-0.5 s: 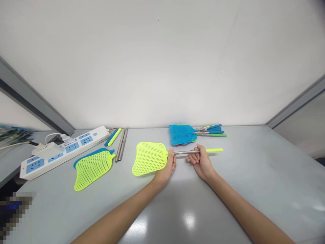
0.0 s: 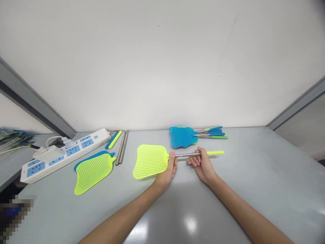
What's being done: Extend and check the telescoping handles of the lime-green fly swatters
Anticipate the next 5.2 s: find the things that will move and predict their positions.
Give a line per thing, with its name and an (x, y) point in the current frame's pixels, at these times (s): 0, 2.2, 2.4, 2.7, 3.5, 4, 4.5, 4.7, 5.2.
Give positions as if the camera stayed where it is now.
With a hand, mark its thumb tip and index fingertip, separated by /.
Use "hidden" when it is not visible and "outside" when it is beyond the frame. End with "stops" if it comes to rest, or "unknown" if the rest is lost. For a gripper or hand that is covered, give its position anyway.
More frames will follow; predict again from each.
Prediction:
right hand: (198, 147)/(202, 161) (196, 147)/(200, 163) (196, 147)/(200, 163) (197, 147)/(201, 164) (191, 152)/(195, 170) (191, 154)/(196, 170) (190, 155)/(194, 171) stops

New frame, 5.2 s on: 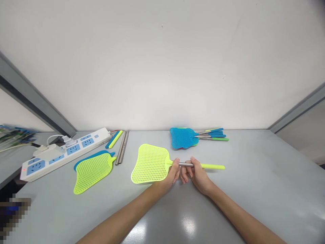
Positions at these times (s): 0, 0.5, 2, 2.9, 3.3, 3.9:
lime-green fly swatter with telescoping handle: (170, 163) (168, 161) (174, 156) (173, 155) stops
left hand: (179, 160)/(176, 182) (177, 157)/(177, 174) (172, 156)/(176, 169) (170, 155)/(178, 165) (170, 155)/(178, 164) (168, 155)/(173, 164)
right hand: (190, 158)/(193, 176) (189, 154)/(191, 172) (207, 158)/(208, 168) (205, 152)/(205, 165) (204, 152)/(204, 164) (203, 150)/(204, 165)

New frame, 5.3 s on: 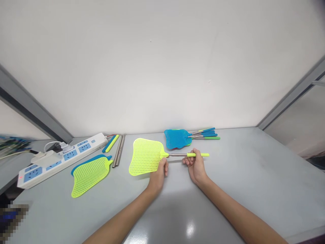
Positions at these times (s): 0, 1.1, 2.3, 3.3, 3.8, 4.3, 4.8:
lime-green fly swatter with telescoping handle: (166, 155) (165, 154) (165, 154) (173, 152) (176, 151) (188, 144) (190, 142)
left hand: (164, 157)/(169, 161) (164, 156)/(169, 159) (168, 156)/(173, 160) (170, 155)/(174, 162) (169, 152)/(174, 162) (130, 152)/(130, 154) (133, 164)/(130, 162)
right hand: (195, 149)/(194, 160) (195, 148)/(193, 159) (191, 146)/(191, 158) (183, 151)/(180, 149) (186, 149)/(183, 149) (196, 142)/(194, 143) (195, 138)/(194, 139)

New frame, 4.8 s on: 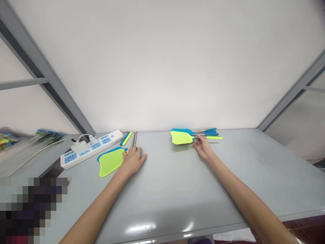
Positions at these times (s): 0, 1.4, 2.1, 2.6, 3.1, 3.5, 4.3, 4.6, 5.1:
silver telescoping metal rod: (135, 144) (136, 144) (144, 148) (172, 163) (173, 172) (172, 166) (178, 165) (176, 164) (179, 159)
left hand: (146, 154)/(143, 154) (150, 154)/(151, 152) (157, 159)/(159, 159) (183, 192)/(190, 189) (164, 166)/(172, 161) (161, 163)/(164, 166) (161, 162)/(168, 161) (160, 161)/(167, 160) (161, 161)/(167, 158)
right hand: (198, 135)/(197, 135) (196, 128)/(195, 128) (183, 152)/(181, 151) (171, 158)/(170, 156) (180, 150)/(175, 152) (183, 149)/(179, 151) (184, 156)/(179, 164) (183, 164)/(181, 171) (185, 161)/(186, 169)

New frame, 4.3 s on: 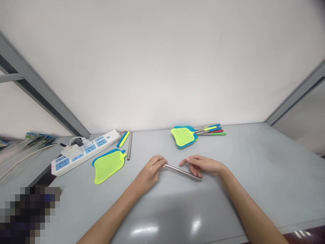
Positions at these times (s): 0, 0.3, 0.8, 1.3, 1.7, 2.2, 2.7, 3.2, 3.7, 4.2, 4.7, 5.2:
silver telescoping metal rod: (181, 171) (179, 170) (181, 165) (182, 163) (180, 162) (178, 161) (179, 160) (178, 159) (179, 158) (182, 157) (184, 156) (192, 161)
left hand: (161, 166)/(170, 165) (160, 165)/(168, 163) (162, 164)/(168, 161) (163, 165)/(167, 161) (162, 164)/(165, 162) (162, 165)/(163, 161) (161, 163)/(164, 160) (161, 162)/(164, 162) (162, 162)/(165, 161) (165, 164)/(166, 164) (166, 166)/(168, 166) (172, 171)/(174, 170)
right hand: (188, 158)/(181, 167) (187, 168)/(184, 174) (188, 165)/(190, 173) (189, 162)/(191, 172) (188, 163)/(192, 171) (188, 159)/(192, 169) (188, 159)/(192, 168) (189, 157)/(188, 165) (190, 152)/(188, 157) (191, 148)/(189, 154) (193, 145)/(193, 151) (178, 159)/(175, 174)

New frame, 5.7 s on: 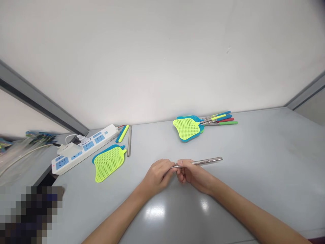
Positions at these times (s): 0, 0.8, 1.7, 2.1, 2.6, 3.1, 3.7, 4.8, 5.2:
silver telescoping metal rod: (198, 163) (201, 157) (197, 156) (196, 154) (194, 153) (193, 152) (192, 150) (188, 152) (182, 153)
left hand: (174, 170)/(176, 173) (175, 164)/(173, 178) (166, 157)/(165, 171) (162, 153)/(160, 168) (158, 152)/(156, 167) (155, 150)/(153, 165) (151, 149)/(149, 164) (146, 149)/(151, 161) (156, 154)/(156, 164)
right hand: (178, 162)/(178, 174) (183, 159)/(190, 171) (185, 155)/(190, 166) (187, 152)/(192, 163) (188, 151)/(192, 162) (190, 149)/(194, 159) (192, 147)/(198, 157) (193, 143)/(193, 159) (190, 146)/(189, 163)

